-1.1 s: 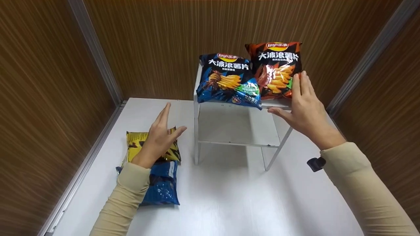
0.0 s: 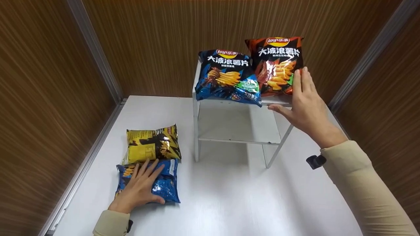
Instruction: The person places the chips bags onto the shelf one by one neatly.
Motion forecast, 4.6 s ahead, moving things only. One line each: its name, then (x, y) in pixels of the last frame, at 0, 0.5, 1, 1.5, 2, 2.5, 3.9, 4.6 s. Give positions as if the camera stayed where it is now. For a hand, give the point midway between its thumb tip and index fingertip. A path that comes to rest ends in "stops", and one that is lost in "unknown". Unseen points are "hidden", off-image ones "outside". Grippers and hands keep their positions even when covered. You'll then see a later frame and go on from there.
blue chips bag: (148, 183) (148, 183) (147, 183) (151, 176) (163, 175) (168, 173) (177, 177) (174, 178)
left hand: (168, 180) (170, 184) (167, 179) (161, 170) (165, 155) (164, 153) (165, 172) (168, 172)

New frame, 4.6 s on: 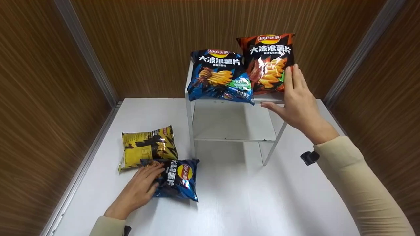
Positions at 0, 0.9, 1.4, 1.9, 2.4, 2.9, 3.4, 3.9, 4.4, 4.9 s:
blue chips bag: (171, 179) (193, 189) (199, 188) (202, 190) (205, 187) (206, 186) (209, 182) (214, 177) (225, 166) (231, 149)
left hand: (164, 174) (192, 183) (201, 210) (204, 207) (207, 200) (207, 189) (203, 181) (207, 177) (217, 166) (224, 148)

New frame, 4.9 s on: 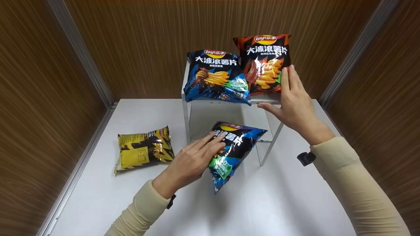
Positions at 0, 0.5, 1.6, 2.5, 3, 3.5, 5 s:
blue chips bag: (228, 150) (231, 138) (248, 122) stops
left hand: (221, 149) (231, 140) (257, 133) (263, 126) (248, 133) (220, 141) (158, 150)

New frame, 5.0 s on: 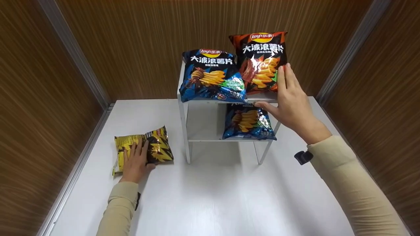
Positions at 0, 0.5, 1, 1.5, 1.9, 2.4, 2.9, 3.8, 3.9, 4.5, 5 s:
yellow chips bag: (143, 149) (144, 149) (142, 149) (143, 144) (145, 137) (143, 141) (148, 153) (155, 163) stops
left hand: (155, 152) (152, 149) (145, 145) (144, 142) (143, 138) (136, 133) (140, 143) (143, 147) (148, 145) (172, 165) (167, 168)

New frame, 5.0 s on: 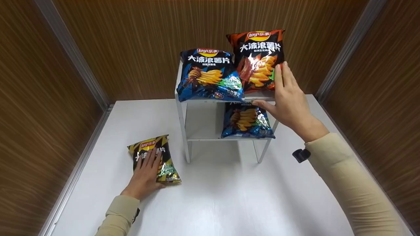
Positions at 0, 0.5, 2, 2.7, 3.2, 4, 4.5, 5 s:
yellow chips bag: (154, 161) (150, 159) (150, 165) (153, 172) (173, 165) (194, 145) (203, 131) (208, 124)
left hand: (167, 167) (153, 159) (147, 159) (151, 165) (175, 159) (195, 139) (202, 129) (213, 120)

